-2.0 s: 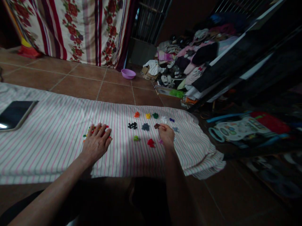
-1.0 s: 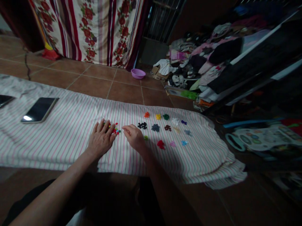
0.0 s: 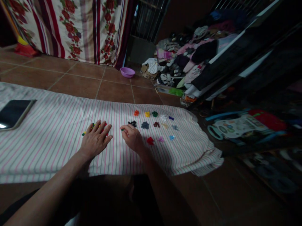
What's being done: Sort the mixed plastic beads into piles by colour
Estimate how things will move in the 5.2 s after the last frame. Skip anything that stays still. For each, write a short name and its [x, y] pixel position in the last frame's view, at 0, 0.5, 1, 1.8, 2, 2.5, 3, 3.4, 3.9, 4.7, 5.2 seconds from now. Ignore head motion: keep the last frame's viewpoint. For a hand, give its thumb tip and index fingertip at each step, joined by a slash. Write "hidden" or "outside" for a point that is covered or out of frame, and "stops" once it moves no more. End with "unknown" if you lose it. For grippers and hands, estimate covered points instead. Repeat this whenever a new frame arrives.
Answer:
white bead: [121, 128] [147, 124] [162, 115] [159, 113] hidden hidden hidden hidden hidden hidden hidden
light blue bead: hidden hidden hidden hidden hidden hidden hidden hidden [107, 135] [109, 134] [132, 131]
left hand: [111, 136]/[111, 126] [107, 141]/[109, 132] [111, 139]/[110, 127] [110, 139]/[109, 128] [110, 140]/[109, 128] [106, 140]/[105, 129] [98, 144]/[94, 130] [98, 143]/[98, 130] [99, 145]/[98, 130] [106, 142]/[107, 130] [106, 141]/[108, 133]
right hand: [125, 132]/[120, 130] [149, 128]/[146, 125] [162, 119]/[161, 115] [160, 115]/[157, 113] [159, 115]/[157, 112] [144, 121]/[140, 118] [115, 140]/[110, 137] [110, 136]/[107, 133] [109, 135]/[107, 134] [113, 136]/[110, 134] [133, 134]/[131, 132]

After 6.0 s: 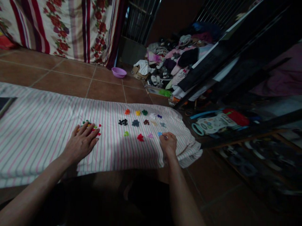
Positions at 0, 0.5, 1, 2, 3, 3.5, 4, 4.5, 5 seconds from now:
left hand: [97, 139]/[99, 131] [97, 139]/[99, 131] [97, 140]/[100, 131] [83, 137]/[85, 127] [81, 140]/[82, 127] [75, 137]/[77, 127] [67, 131]/[71, 124] [63, 131]/[68, 123] [63, 133]/[70, 124]
right hand: [163, 136]/[162, 135] [162, 135]/[161, 134] [147, 126]/[145, 123] [102, 135]/[98, 135] [100, 134]/[95, 132] [88, 133]/[85, 133] stops

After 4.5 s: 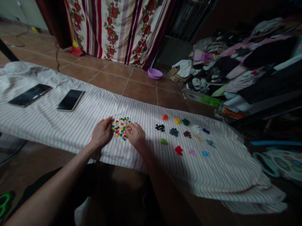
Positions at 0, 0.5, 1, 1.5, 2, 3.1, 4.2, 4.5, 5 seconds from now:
white bead: [126, 127] [125, 126] [127, 128] [142, 131] [182, 123] [191, 122] hidden hidden hidden
left hand: [110, 124]/[113, 118] [109, 126]/[114, 119] [110, 126]/[115, 121] [113, 131]/[118, 123] [113, 130]/[118, 124] [112, 129]/[117, 123] [112, 129]/[117, 123] [112, 129]/[116, 123] [113, 138]/[112, 122]
right hand: [127, 129]/[125, 127] [126, 129]/[124, 128] [130, 131]/[127, 129] [145, 135]/[142, 132] [185, 126]/[182, 123] [194, 123]/[190, 121] [143, 129]/[138, 128] [133, 129]/[128, 128] [129, 126]/[127, 124]

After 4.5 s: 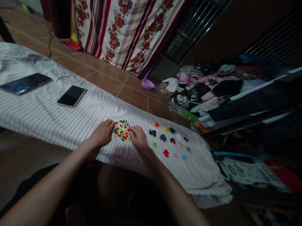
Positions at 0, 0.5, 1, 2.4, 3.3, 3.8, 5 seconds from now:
white bead: hidden hidden [125, 126] [131, 127] [138, 126] [170, 129] [176, 129]
left hand: [111, 129]/[115, 124] [112, 138]/[111, 123] unknown
right hand: [131, 131]/[127, 130] [127, 129]/[125, 126] [126, 128]/[125, 126] [131, 129]/[132, 127] [138, 128]/[138, 126] [170, 131]/[170, 129] [176, 131]/[173, 129]

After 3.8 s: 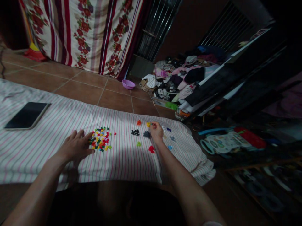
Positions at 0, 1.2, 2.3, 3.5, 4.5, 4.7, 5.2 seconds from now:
white bead: hidden hidden [104, 143] [111, 139] [157, 126] stops
right hand: [152, 126]/[151, 124] [157, 124]/[155, 123] [105, 146]/[102, 143] [112, 143]/[110, 140] [157, 127]/[156, 125] unknown

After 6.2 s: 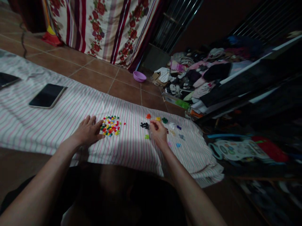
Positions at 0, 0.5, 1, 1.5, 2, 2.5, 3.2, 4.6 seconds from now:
lime green bead: hidden [117, 133] [117, 133] [117, 134] [117, 134] [120, 132] [125, 137] [149, 136]
right hand: [152, 124]/[149, 123] [123, 138]/[119, 134] [119, 135]/[117, 132] [121, 136]/[119, 135] [119, 135]/[119, 134] [122, 135]/[120, 133] [127, 140]/[123, 138] [151, 138]/[149, 138]

